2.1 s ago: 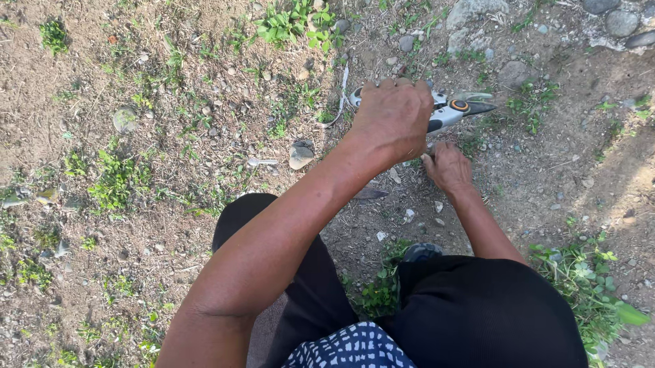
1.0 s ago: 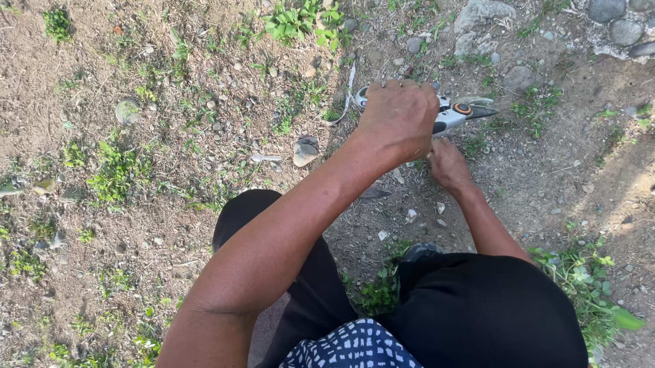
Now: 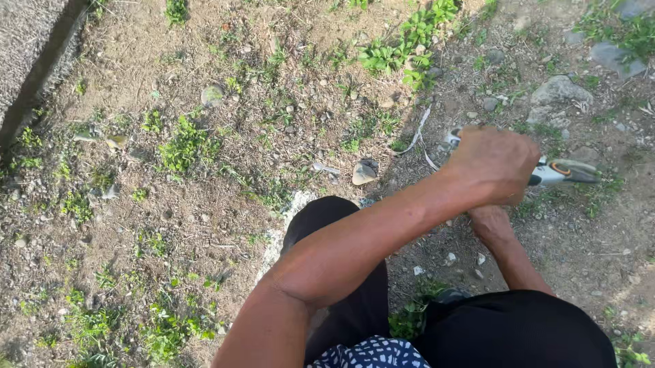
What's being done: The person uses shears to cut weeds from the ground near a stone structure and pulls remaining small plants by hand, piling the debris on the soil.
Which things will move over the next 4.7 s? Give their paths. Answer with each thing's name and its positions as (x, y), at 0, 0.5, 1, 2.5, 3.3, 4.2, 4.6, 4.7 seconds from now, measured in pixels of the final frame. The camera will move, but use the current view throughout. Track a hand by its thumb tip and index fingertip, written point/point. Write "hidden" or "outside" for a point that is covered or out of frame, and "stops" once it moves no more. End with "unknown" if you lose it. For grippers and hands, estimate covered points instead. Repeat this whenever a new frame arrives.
white pruning shears: (542, 171) (470, 61) (458, 72) (498, 162) (502, 148) (476, 157) (481, 157) (482, 156)
left hand: (508, 173)/(508, 163) (430, 93)/(432, 70) (421, 96)/(423, 80) (498, 175)/(486, 165) (504, 164)/(486, 159) (487, 176)/(470, 174) (494, 177)/(478, 174) (495, 176)/(478, 175)
right hand: (475, 208)/(470, 192) (470, 183)/(477, 185) (526, 204)/(526, 201) (548, 181)/(560, 166) (529, 160)/(538, 153) (524, 163)/(536, 161) (522, 175)/(534, 168) (546, 182)/(552, 179)

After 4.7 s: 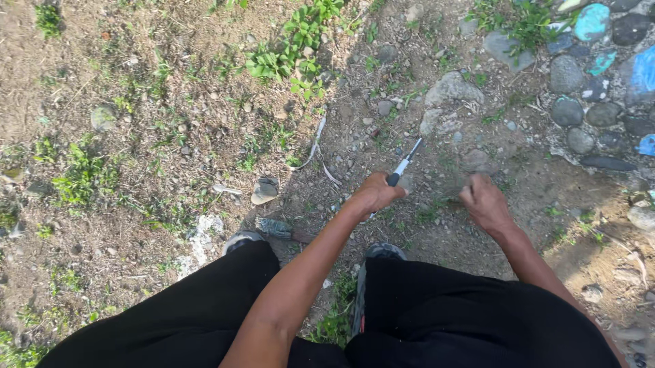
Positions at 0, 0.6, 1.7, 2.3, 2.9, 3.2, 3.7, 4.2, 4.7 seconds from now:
white pruning shears: (399, 170) (440, 185) (383, 174) (378, 174) stops
rusty knife with grey-green handle: (293, 234) (293, 234) (293, 234) (317, 215) (438, 214) (440, 214) (463, 212) (477, 199) (466, 196)
small bunch of green weeds: hidden (583, 228) (492, 198) (490, 209) (504, 200) (493, 191) (500, 198) (496, 182) (506, 192)
left hand: (407, 196)/(396, 193) (439, 210)/(427, 200) (371, 190)/(355, 161) (311, 225)/(312, 212) (426, 226)/(433, 213) (427, 212)/(424, 221) (450, 215)/(444, 225) (474, 209)/(464, 216) (444, 207)/(457, 190)
right hand: (468, 188)/(475, 183) (581, 209)/(592, 209) (494, 201)/(502, 206) (481, 206)/(503, 196) (511, 198)/(510, 198) (475, 212)/(483, 196) (502, 199)/(502, 194) stops

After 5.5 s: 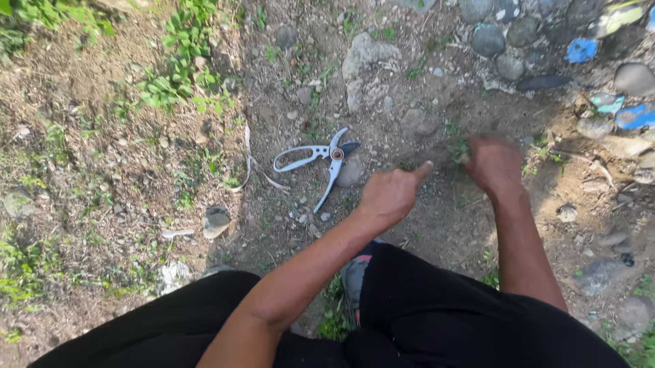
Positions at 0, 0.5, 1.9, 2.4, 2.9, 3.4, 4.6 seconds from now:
rusty knife with grey-green handle: (422, 169) (417, 157) hidden (405, 168) (317, 161) (421, 147) (363, 78)
small bunch of green weeds: (458, 152) (445, 146) hidden hidden hidden hidden hidden
left hand: (408, 182)/(426, 162) (404, 177)/(419, 151) (448, 173)/(449, 163) (389, 191)/(407, 163) (318, 172)/(322, 155) (414, 155)/(417, 137) (347, 91)/(356, 87)
right hand: (460, 158)/(468, 142) (449, 155)/(451, 144) (452, 163)/(455, 160) (478, 160)/(486, 148) (456, 130)/(464, 120) (455, 117)/(461, 117) (454, 125)/(458, 120)

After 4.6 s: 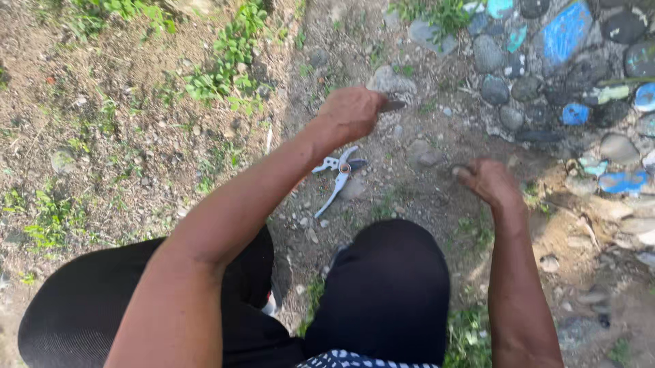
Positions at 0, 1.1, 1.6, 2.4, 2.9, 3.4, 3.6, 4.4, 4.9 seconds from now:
rusty knife with grey-green handle: (386, 105) (398, 126) (412, 127) (413, 118) (413, 99) (406, 118) (398, 119) (210, 108) (221, 139)
left hand: (372, 117)/(380, 115) (386, 139)/(393, 122) (406, 137)/(412, 120) (407, 122)/(412, 110) (401, 116)/(408, 97) (398, 129)/(414, 111) (385, 129)/(396, 118) (200, 110)/(212, 108) (213, 152)/(222, 134)
right hand: (464, 165)/(469, 162) (438, 109)/(447, 108) (447, 101)/(454, 103) (446, 95)/(449, 92) (450, 97)/(455, 94) (438, 125)/(447, 127) (456, 153)/(460, 142) (308, 115)/(315, 102) (317, 110)/(327, 111)

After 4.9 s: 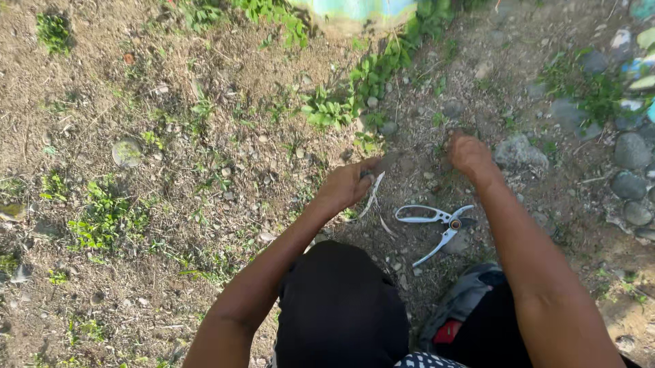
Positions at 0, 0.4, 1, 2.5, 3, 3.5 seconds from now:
rusty knife with grey-green handle: (376, 167) (402, 159) (431, 152) (432, 159) (330, 149) (327, 167)
left hand: (368, 180)/(373, 160) (396, 169)/(400, 156) (420, 160)/(423, 151) (417, 169)/(422, 149) (321, 161)/(324, 146) (322, 178)/(319, 159)
right hand: (450, 142)/(455, 142) (453, 145)/(457, 143) (458, 144)/(459, 140) (450, 128)/(460, 129) (361, 152)/(354, 135) (353, 152)/(358, 126)

